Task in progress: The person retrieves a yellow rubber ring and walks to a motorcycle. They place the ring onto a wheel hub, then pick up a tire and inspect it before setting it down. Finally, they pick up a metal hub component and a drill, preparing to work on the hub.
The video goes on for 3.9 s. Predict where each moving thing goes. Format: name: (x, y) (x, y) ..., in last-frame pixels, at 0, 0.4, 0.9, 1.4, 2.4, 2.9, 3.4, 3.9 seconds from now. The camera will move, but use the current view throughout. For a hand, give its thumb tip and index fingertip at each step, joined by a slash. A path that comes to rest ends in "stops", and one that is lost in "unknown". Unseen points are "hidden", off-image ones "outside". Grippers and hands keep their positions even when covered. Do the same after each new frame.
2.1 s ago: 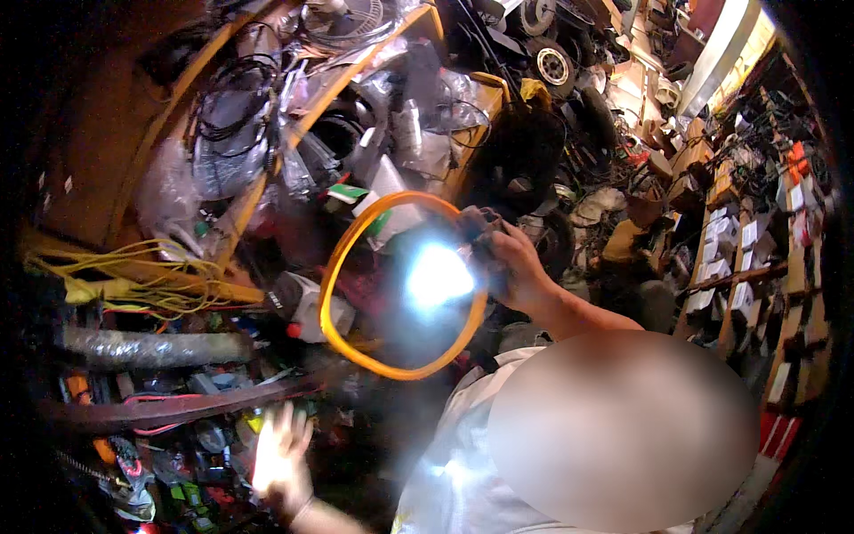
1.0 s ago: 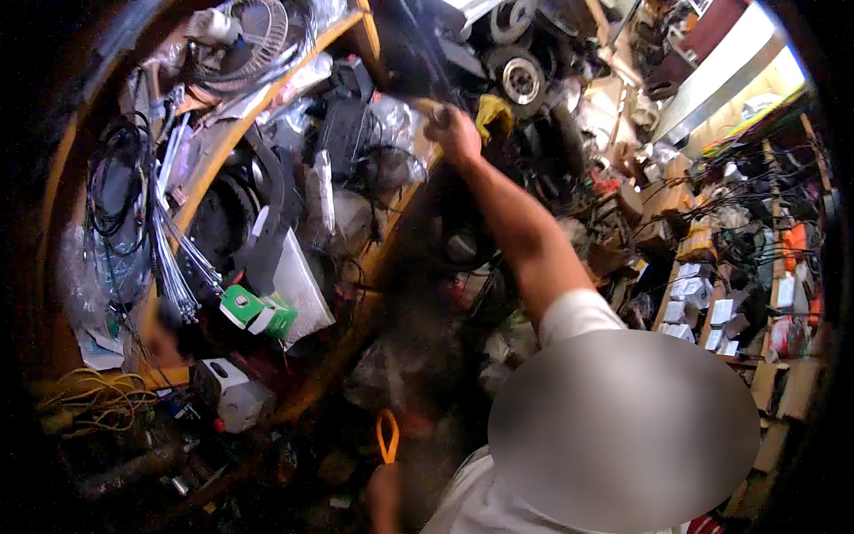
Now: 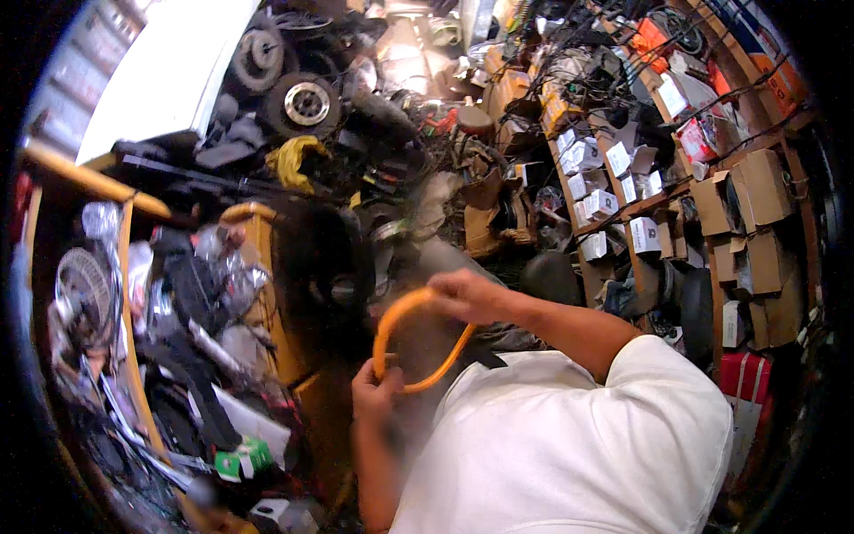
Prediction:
yellow rubber ring: (424, 339) (429, 139) (439, 7) outside outside outside outside outside
left hand: (396, 366)/(393, 357) (358, 160)/(364, 162) (390, 8)/(402, 10) outside outside outside outside outside
right hand: (428, 302)/(434, 299) (479, 111)/(472, 111) outside/(464, 3) outside outside outside outside outside

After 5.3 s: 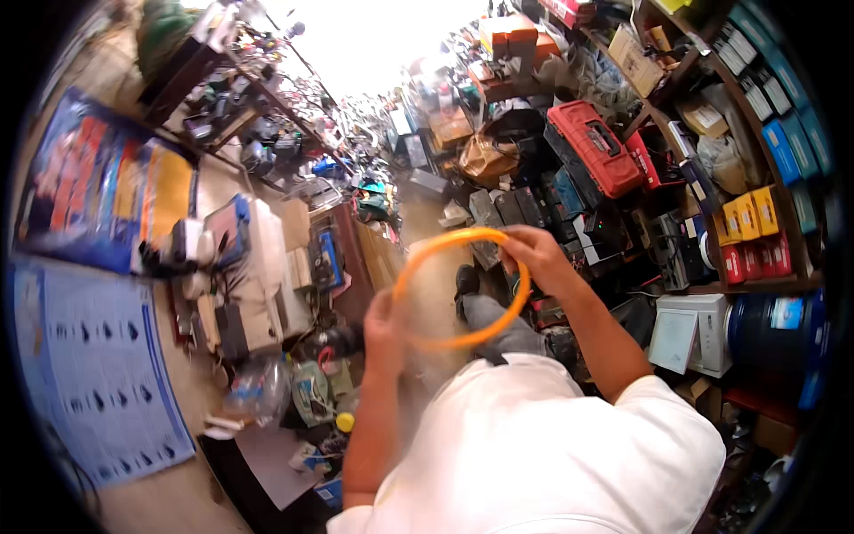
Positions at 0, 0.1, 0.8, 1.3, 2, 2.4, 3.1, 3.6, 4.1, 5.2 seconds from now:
yellow rubber ring: (460, 288) (439, 206) (363, 31) outside outside outside outside outside (375, 2) (377, 3)
left hand: (402, 297)/(406, 294) (380, 224)/(384, 219) (309, 49)/(321, 54) outside outside outside outside outside (367, 2)/(367, 3) (367, 6)/(366, 6)
right hand: (507, 243)/(496, 238) (492, 164)/(480, 163) (418, 8)/(408, 14) outside outside outside outside outside outside outside

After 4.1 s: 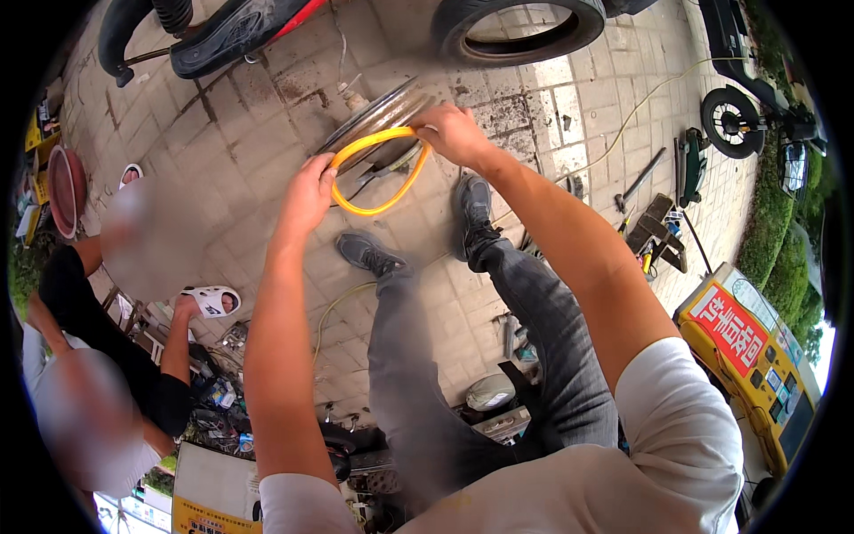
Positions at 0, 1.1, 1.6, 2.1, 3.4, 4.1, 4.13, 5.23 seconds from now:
yellow rubber ring: (380, 170) (382, 139) (397, 141) (359, 114) (367, 190) (381, 146) (380, 146) (361, 145)
metal wheel hub motor: (375, 129) (375, 129) (387, 133) (351, 116) (367, 135) stops
round metal drum brake plate: (394, 158) (394, 158) (394, 158) (371, 136) (393, 168) stops
left hand: (334, 173)/(332, 158) (332, 166)/(321, 160) (377, 138)/(384, 102) (328, 94)/(325, 70) (365, 219)/(361, 207) (352, 177)/(349, 163) (348, 173)/(344, 159) (302, 182)/(294, 173)
right hand: (421, 144)/(414, 124) (426, 97)/(417, 90) (414, 101)/(406, 91) (393, 110)/(391, 107) (403, 169)/(402, 162) (421, 126)/(419, 117) (422, 126)/(418, 117) (426, 107)/(421, 99)

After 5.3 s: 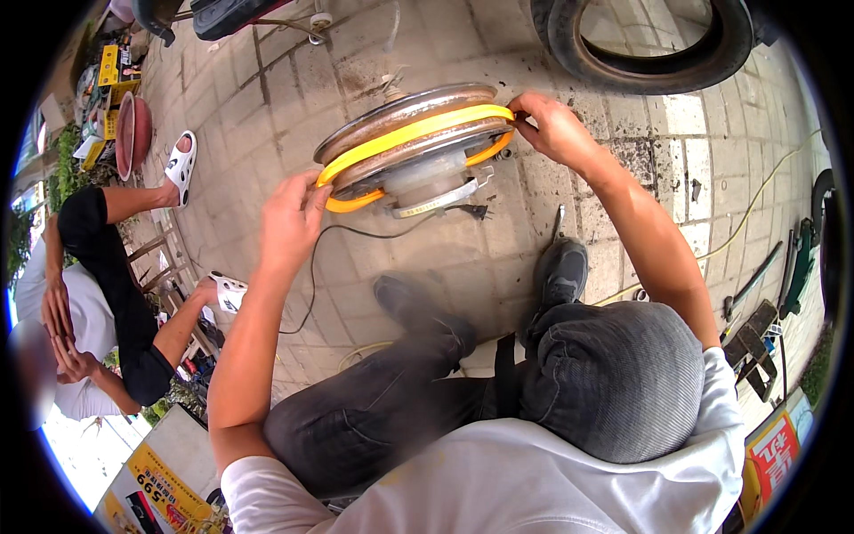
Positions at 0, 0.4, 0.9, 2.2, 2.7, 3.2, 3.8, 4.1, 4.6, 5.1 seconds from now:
yellow rubber ring: (415, 156) (432, 148) (453, 152) (421, 289) (446, 297) (415, 123) (419, 122) (438, 136) stops
metal wheel hub motor: (411, 144) (411, 144) (435, 139) (452, 180) (446, 188) (411, 109) (413, 114) (433, 127) stops
round metal drum brake plate: (436, 199) (436, 199) (459, 188) hidden hidden (479, 241) (479, 241) (477, 241) (476, 241) (585, 192)
left hand: (322, 189)/(318, 175) (350, 200)/(343, 183) (376, 205)/(363, 182) (418, 288)/(400, 257) (423, 281)/(410, 259) (335, 171)/(315, 130) (347, 166)/(317, 126) (370, 183)/(340, 138) (371, 176)/(338, 135) (388, 172)/(345, 128)
right hand: (518, 122)/(513, 109) (527, 125)/(525, 114) (541, 131)/(532, 114) (556, 175)/(544, 159) (561, 174)/(550, 157) (509, 84)/(492, 66) (522, 177)/(529, 164) (494, 251)/(506, 233) (486, 244)/(495, 237) (606, 185)/(602, 181)

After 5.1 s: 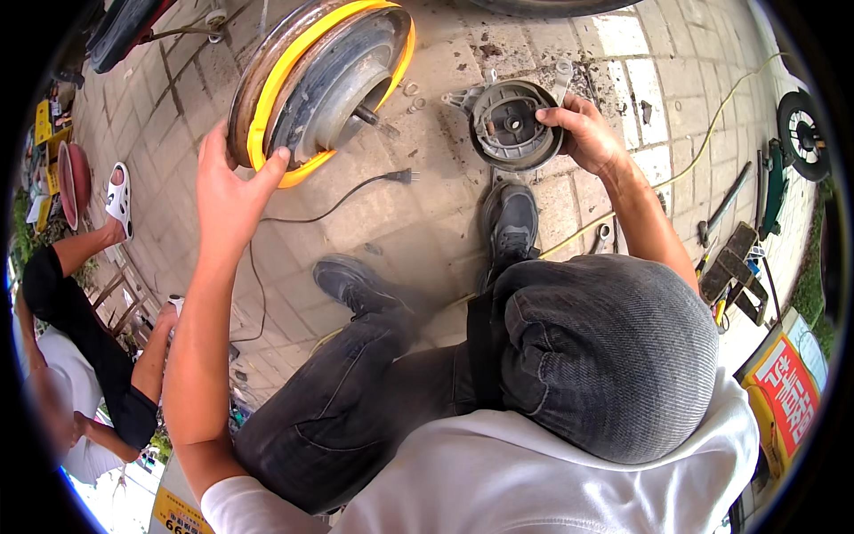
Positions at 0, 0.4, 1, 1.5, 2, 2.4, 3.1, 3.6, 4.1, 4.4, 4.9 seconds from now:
yellow rubber ring: (331, 91) (337, 81) (339, 89) (333, 87) (334, 97) (346, 90) (331, 47) (330, 54) (327, 48) (327, 55) (333, 46)
metal wheel hub motor: (318, 88) (326, 75) (326, 80) (322, 80) (319, 89) (330, 84) (324, 55) (313, 52) (316, 44) stops
round metal drum brake plate: (514, 124) (424, 139) (429, 150) (521, 109) (521, 99) stops
left hand: (281, 148)/(234, 115) (283, 140)/(240, 104) (285, 167)/(241, 122) (277, 160)/(232, 116) (277, 168)/(229, 119) (286, 196)/(251, 159) (285, 123)/(288, 108) outside outside outside outside
right hand: (539, 113)/(535, 111) (434, 113)/(436, 122) (444, 129)/(447, 138) (545, 104)/(550, 99) (515, 93)/(522, 72) (366, 201)/(347, 167) (357, 124)/(364, 101) (345, 103)/(354, 95) (337, 135)/(343, 126) (348, 136)/(350, 100) (371, 102)/(390, 76)

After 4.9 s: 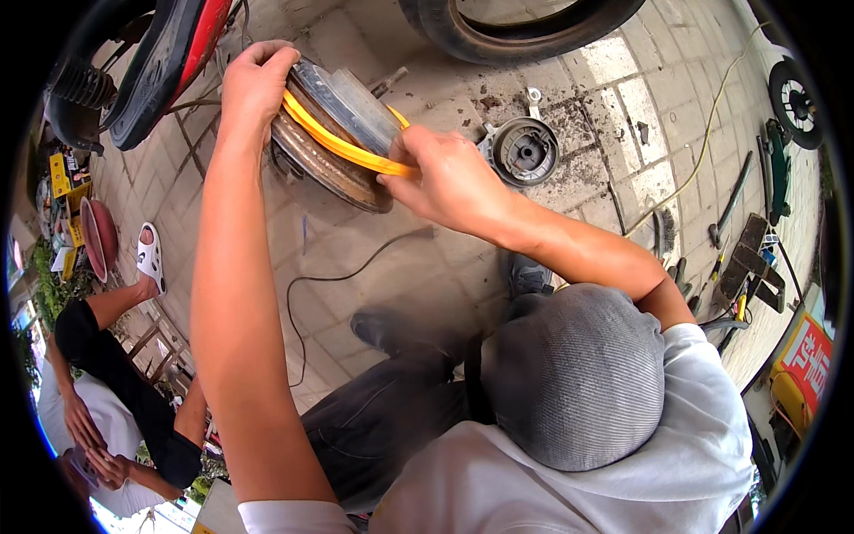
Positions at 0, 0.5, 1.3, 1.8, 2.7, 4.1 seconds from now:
yellow rubber ring: (347, 131) (331, 121) (342, 143) (343, 141) (341, 149) (328, 158)
metal wheel hub motor: (335, 131) (329, 128) (330, 129) (328, 130) (334, 139) (319, 155)
left hand: (293, 49)/(290, 46) (276, 48)/(277, 46) (284, 49)/(283, 43) (282, 48)/(281, 44) (281, 61)/(278, 51) (254, 106)/(257, 80)
right hand: (390, 183)/(402, 158) (402, 178)/(393, 148) (421, 206)/(413, 192) (421, 200)/(418, 185) (398, 160)/(409, 174) (375, 160)/(383, 176)

